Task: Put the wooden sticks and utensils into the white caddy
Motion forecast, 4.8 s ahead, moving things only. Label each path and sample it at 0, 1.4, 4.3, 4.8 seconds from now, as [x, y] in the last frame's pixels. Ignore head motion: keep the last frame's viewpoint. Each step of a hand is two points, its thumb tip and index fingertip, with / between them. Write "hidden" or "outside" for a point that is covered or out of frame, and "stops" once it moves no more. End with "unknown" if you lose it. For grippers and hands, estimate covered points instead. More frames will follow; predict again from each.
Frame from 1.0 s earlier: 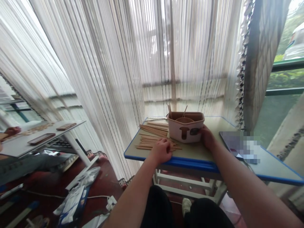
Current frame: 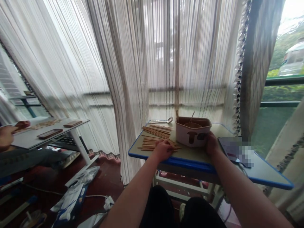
left hand: [173, 150]/[173, 150] [174, 149]/[174, 149] [166, 148]/[167, 148] [166, 145]/[168, 145]

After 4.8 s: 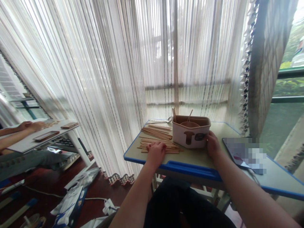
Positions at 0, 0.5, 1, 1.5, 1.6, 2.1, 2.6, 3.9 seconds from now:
white caddy: [191, 132] [190, 132] [187, 132] stops
wooden stick: [164, 148] [163, 142] [160, 103] [173, 106] [173, 107] [171, 111] [172, 115] [175, 117]
left hand: [165, 148]/[167, 148] [164, 137]/[166, 136] [157, 96]/[156, 94] [174, 96]/[173, 96] [173, 98]/[172, 98] [170, 106]/[172, 104] [170, 110]/[173, 110] [173, 117]/[177, 117]
right hand: [204, 136]/[202, 132] [203, 136]/[201, 131] [201, 135]/[199, 129] [199, 134]/[197, 128] stops

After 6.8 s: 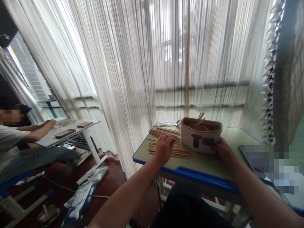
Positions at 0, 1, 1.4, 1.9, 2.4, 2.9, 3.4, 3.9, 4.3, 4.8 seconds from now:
wooden stick: [176, 144] [184, 113] [195, 120] [195, 118] hidden hidden hidden hidden hidden hidden
wooden stick: hidden hidden hidden hidden hidden hidden [180, 153] [182, 153] [177, 111] [188, 112]
left hand: [174, 141]/[175, 141] [183, 111]/[183, 111] [195, 122]/[195, 122] [196, 118]/[195, 118] [188, 125]/[191, 119] [177, 155]/[179, 154] [178, 154]/[179, 155] [182, 152]/[183, 151] [177, 110]/[178, 109] [188, 109]/[186, 107]

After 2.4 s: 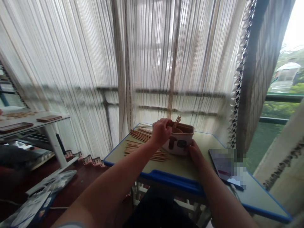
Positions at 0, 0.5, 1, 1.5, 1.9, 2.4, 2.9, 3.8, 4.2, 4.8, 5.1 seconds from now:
wooden stick: hidden hidden [157, 156] [159, 155] [158, 113] [169, 114] [172, 125] hidden hidden hidden hidden
wooden stick: hidden hidden hidden hidden hidden hidden hidden hidden [159, 155] [157, 140] [156, 115]
left hand: [168, 127]/[171, 122] [154, 158]/[156, 157] [155, 157]/[156, 158] [159, 154]/[160, 154] [158, 111]/[159, 110] [169, 112]/[168, 110] [172, 121]/[173, 117] [161, 157]/[161, 155] [158, 155]/[161, 154] [156, 139]/[158, 139] [149, 108]/[150, 108]

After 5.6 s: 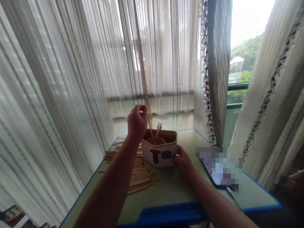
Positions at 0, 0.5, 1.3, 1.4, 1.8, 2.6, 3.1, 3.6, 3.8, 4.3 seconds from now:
wooden stick: [150, 125] [150, 130] [146, 128] [147, 130] [149, 134] hidden hidden hidden hidden hidden
wooden stick: hidden hidden hidden hidden hidden hidden [142, 186] [135, 153] [133, 141] [145, 132]
left hand: [146, 110]/[146, 109] [149, 118]/[149, 119] [144, 113]/[144, 112] [147, 119]/[148, 119] [152, 125]/[153, 126] [142, 186]/[142, 184] [141, 186]/[141, 184] [140, 161]/[144, 154] [128, 135]/[129, 130] [141, 124]/[139, 119]

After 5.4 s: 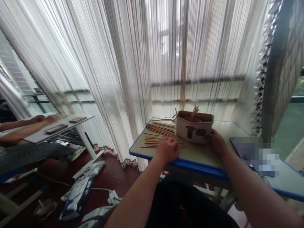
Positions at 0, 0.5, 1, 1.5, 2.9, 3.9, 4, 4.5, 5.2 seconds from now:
wooden stick: hidden [175, 147] [174, 142] [169, 107] [178, 113] hidden hidden hidden hidden
left hand: [177, 150]/[177, 147] [176, 147]/[175, 147] [178, 141]/[179, 141] [163, 103]/[162, 102] [177, 110]/[176, 109] [183, 116]/[180, 108] [184, 117]/[181, 110] [180, 147]/[179, 143] [176, 149]/[180, 148]

